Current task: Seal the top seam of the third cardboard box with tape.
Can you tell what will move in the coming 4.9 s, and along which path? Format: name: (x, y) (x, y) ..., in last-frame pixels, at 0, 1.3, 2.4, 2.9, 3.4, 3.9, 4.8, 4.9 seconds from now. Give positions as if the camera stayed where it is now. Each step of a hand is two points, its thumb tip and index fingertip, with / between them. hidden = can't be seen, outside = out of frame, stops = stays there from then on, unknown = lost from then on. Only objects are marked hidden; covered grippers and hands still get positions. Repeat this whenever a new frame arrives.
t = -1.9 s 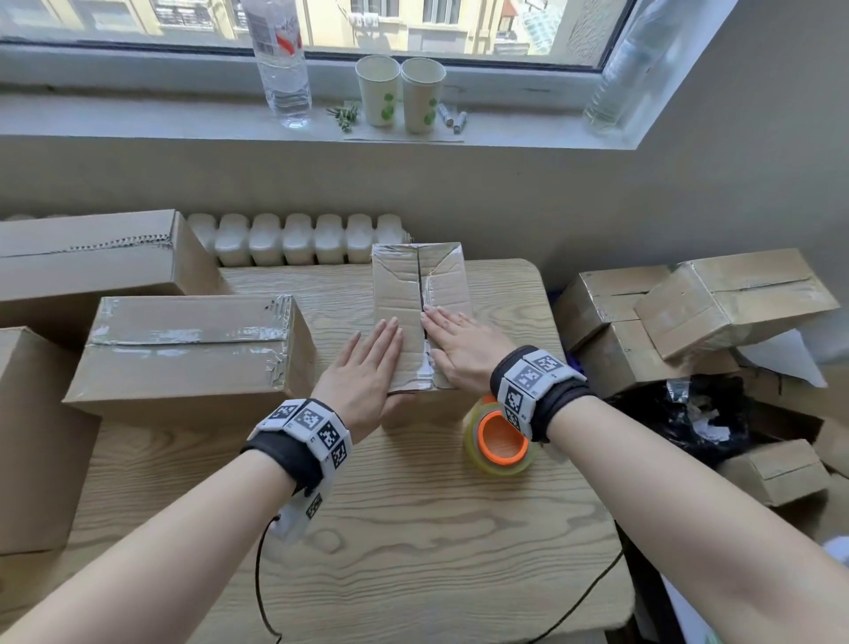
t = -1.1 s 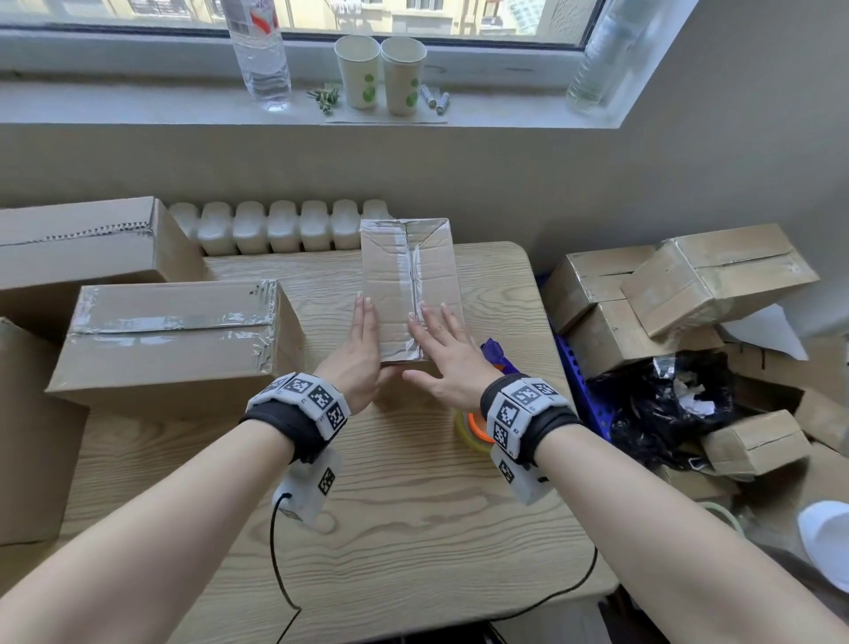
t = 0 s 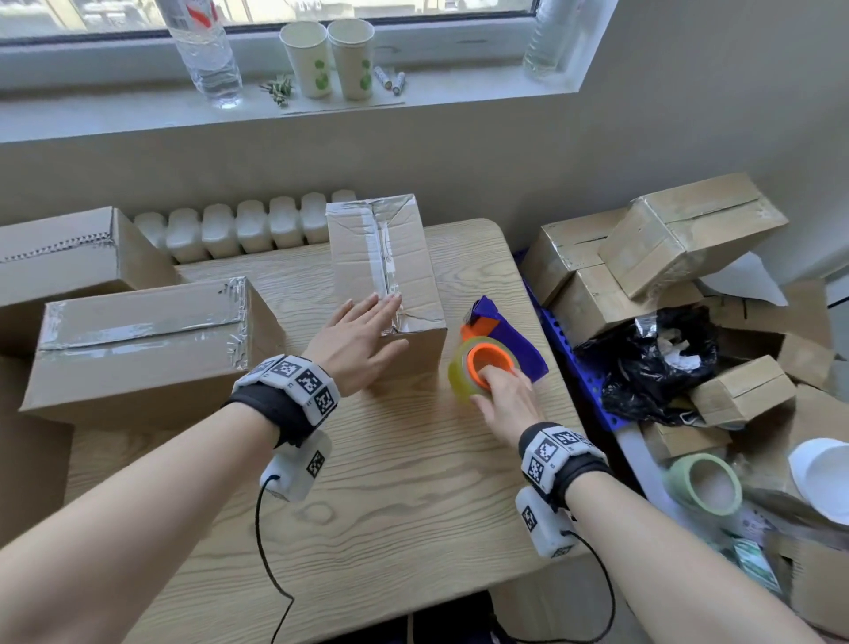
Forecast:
orange and blue tape dispenser: (491, 359) (463, 250) (518, 292) (509, 320) (509, 328) (503, 330) stops
left hand: (406, 337)/(400, 291) (358, 243)/(392, 233) (368, 319)/(379, 309) (358, 332)/(355, 334) (340, 338)/(336, 341) (352, 332)/(339, 349) (397, 329)/(393, 285) (428, 350)/(428, 296)
right hand: (475, 391)/(480, 380) (463, 249)/(458, 241) (487, 264)/(500, 277) (471, 288)/(484, 301) (467, 303)/(510, 312) (463, 304)/(493, 313) (466, 301)/(488, 312) (474, 304)/(482, 309)

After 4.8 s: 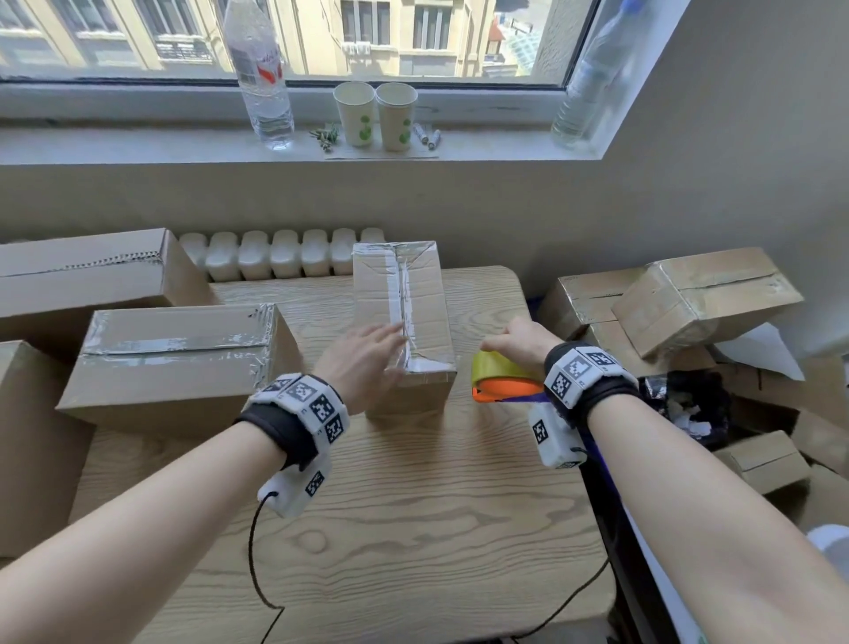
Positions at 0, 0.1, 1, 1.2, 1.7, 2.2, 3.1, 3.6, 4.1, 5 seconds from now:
orange and blue tape dispenser: (505, 378) (507, 378) (575, 406) (565, 398) (585, 398) (550, 379) (599, 388) (551, 370) (563, 310) (490, 410)
left hand: (410, 367)/(411, 325) (438, 391)/(444, 339) (440, 418)/(447, 364) (443, 417)/(445, 367) (445, 415)/(458, 356) (442, 411)/(458, 352) (440, 418)/(458, 353) (438, 416)/(458, 352) (437, 422)/(468, 368) (386, 392)/(374, 336)
right hand: (479, 347)/(500, 359) (487, 350)/(494, 355) (546, 367)/(575, 389) (542, 350)/(579, 368) (561, 354)/(591, 373) (540, 331)/(585, 349) (558, 341)/(624, 351) (544, 323)/(555, 352) (583, 265)/(571, 287) (452, 433)/(476, 436)

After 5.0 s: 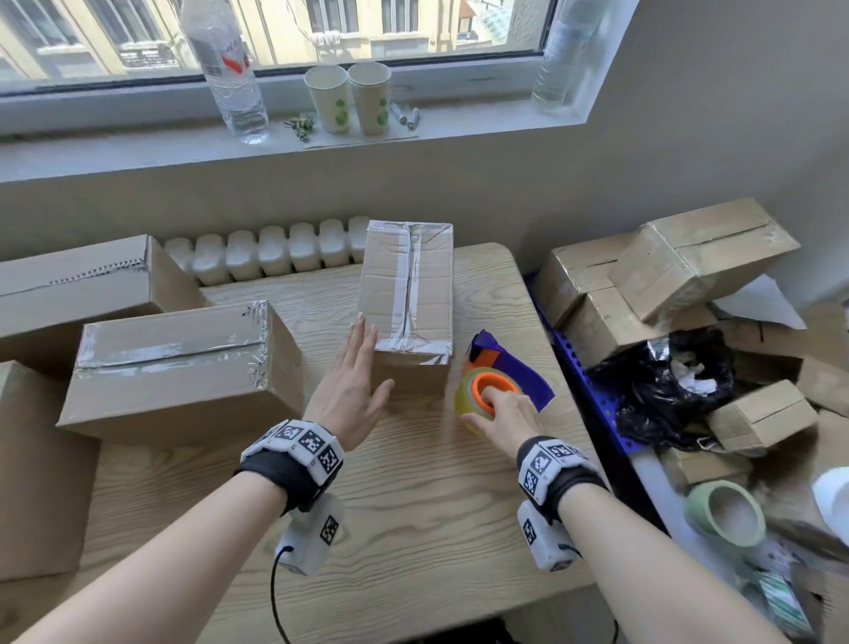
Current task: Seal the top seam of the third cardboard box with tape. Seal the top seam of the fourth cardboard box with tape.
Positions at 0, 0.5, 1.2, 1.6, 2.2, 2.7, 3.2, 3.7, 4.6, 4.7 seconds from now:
small cardboard box with shiny taped seam: (406, 304) (406, 304) (406, 304) (406, 304) (406, 304) (406, 304) (412, 299) (420, 308) (388, 263) (388, 263)
orange and blue tape dispenser: (496, 386) (485, 403) (479, 414) stops
left hand: (390, 377)/(373, 322) (374, 378)/(351, 329) (377, 356)/(383, 340) (385, 353)/(398, 340) (365, 356)/(367, 355) (360, 349)/(365, 351) (329, 319)/(344, 327) (391, 367)/(371, 312) (155, 376)/(132, 345) (129, 400)/(114, 375)
right hand: (461, 413)/(485, 413) (468, 417)/(467, 394) (436, 356)/(434, 333) (423, 368)/(406, 354) (448, 366)/(441, 344) (452, 357)/(439, 343) (432, 390)/(406, 366) (449, 328)/(436, 288) (267, 364)/(269, 319) (243, 378)/(258, 326)

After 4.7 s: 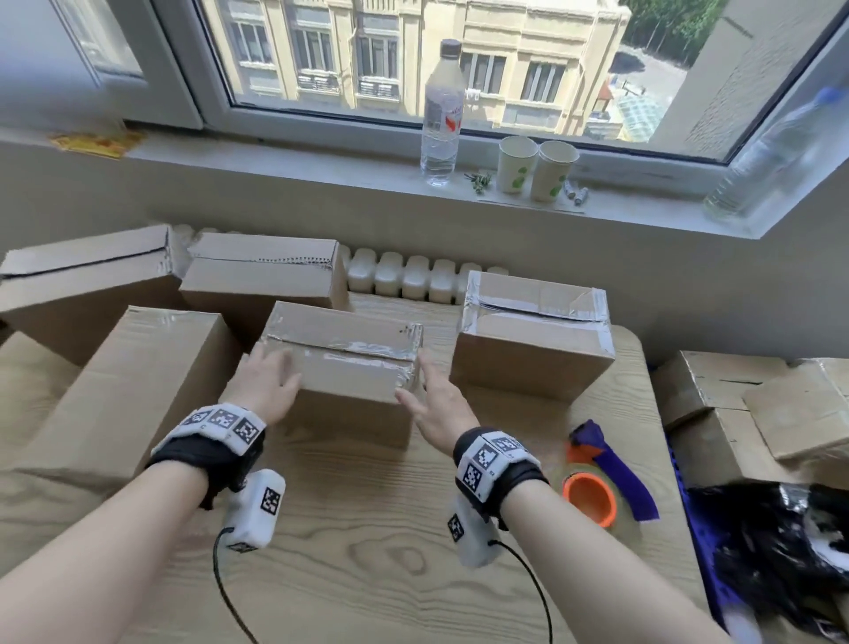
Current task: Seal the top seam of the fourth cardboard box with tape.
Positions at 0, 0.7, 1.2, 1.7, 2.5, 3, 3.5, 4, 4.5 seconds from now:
cardboard box with taped seam and edges: (338, 369) (466, 426) (492, 405) (516, 391) stops
long cardboard box with wide tape strip: (133, 396) (133, 396) (133, 396) (139, 403) (347, 406) (372, 367) (383, 361) stops
cardboard box with perforated seam: (265, 277) (265, 277) (265, 277) (265, 277) (265, 277) (265, 277) (271, 286) (272, 300) (216, 398)
left hand: (297, 375)/(288, 349) (390, 435)/(400, 419) (301, 390)/(302, 355) (105, 417)/(86, 394) (290, 433)/(305, 408) (322, 377)/(332, 343) (191, 292)/(188, 272) (195, 296)/(187, 298) (128, 417)/(103, 422)
right hand: (398, 389)/(417, 346) (516, 446)/(559, 419) (441, 373)/(467, 334) (155, 407)/(214, 364) (345, 418)/(391, 375) (360, 381)/(410, 341) (281, 284)/(319, 267) (280, 304)/(326, 276) (224, 414)/(282, 371)

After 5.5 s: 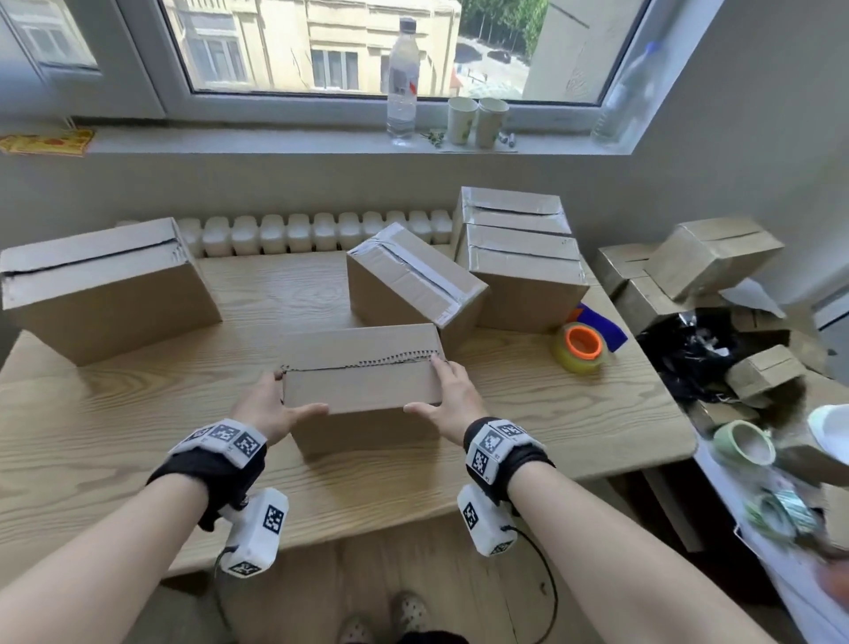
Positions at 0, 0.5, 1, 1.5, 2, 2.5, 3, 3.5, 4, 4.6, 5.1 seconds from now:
orange and blue tape dispenser: (584, 343) (584, 343) (582, 338) (584, 361) (549, 361) (460, 359) (407, 350) (448, 335) (520, 328) (500, 363) (491, 365)
left hand: (336, 407)/(282, 376) (436, 389)/(417, 341) (459, 375)/(434, 340) (462, 372)/(439, 336) (433, 384)/(427, 342) (378, 345)/(382, 303) (340, 339)/(335, 347) (310, 333)/(308, 340) (291, 335)/(287, 345) (257, 372)/(254, 385) (267, 375)/(268, 384)
right hand: (405, 401)/(435, 353) (511, 365)/(529, 340) (558, 355)/(571, 341) (559, 367)/(574, 363) (552, 355)/(559, 362) (472, 365)/(468, 358) (414, 352)/(410, 346) (413, 316)/(443, 320) (481, 299)/(512, 310) (450, 340)/(490, 337) (444, 346)/(482, 341)

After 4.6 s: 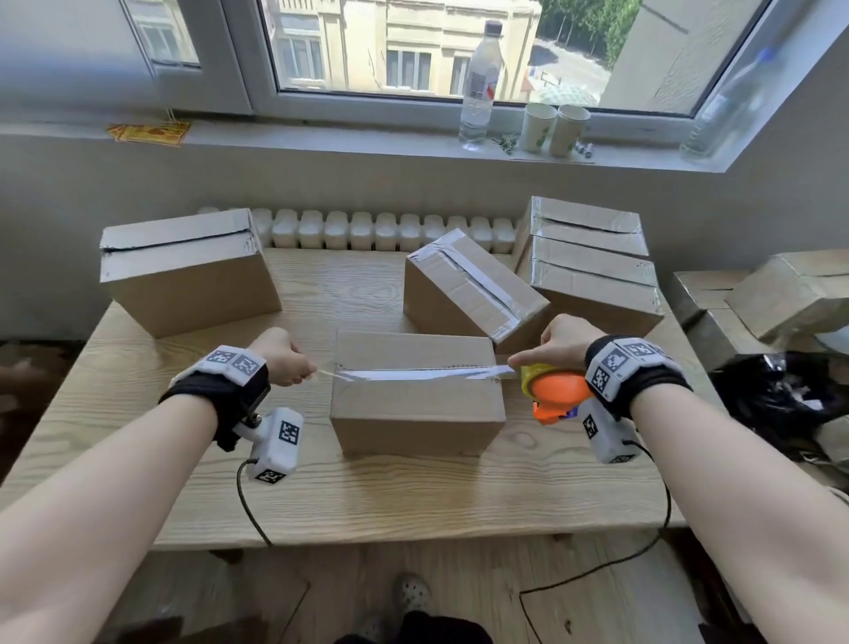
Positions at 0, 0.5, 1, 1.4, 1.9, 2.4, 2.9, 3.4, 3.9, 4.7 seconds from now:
orange and blue tape dispenser: (557, 390) (545, 390) (539, 394) (534, 400) (531, 408) (527, 409) (527, 410) (528, 408) (534, 402) (608, 439)
left hand: (312, 367)/(307, 380) (320, 371)/(320, 381) (329, 374)/(328, 380) (330, 369)/(322, 378) (388, 392)/(364, 346) (403, 394)/(395, 350) (424, 399)/(419, 355) (500, 406)/(491, 357) (496, 416)/(485, 362) (490, 420)/(499, 371)
right hand: (507, 360)/(550, 362) (498, 364)/(540, 365) (495, 369)/(535, 366) (497, 369)/(531, 374) (498, 371)/(529, 384) (496, 370)/(529, 382) (496, 371)/(528, 386) (494, 370)/(526, 387) (513, 378)/(523, 390) (583, 405)/(598, 422)

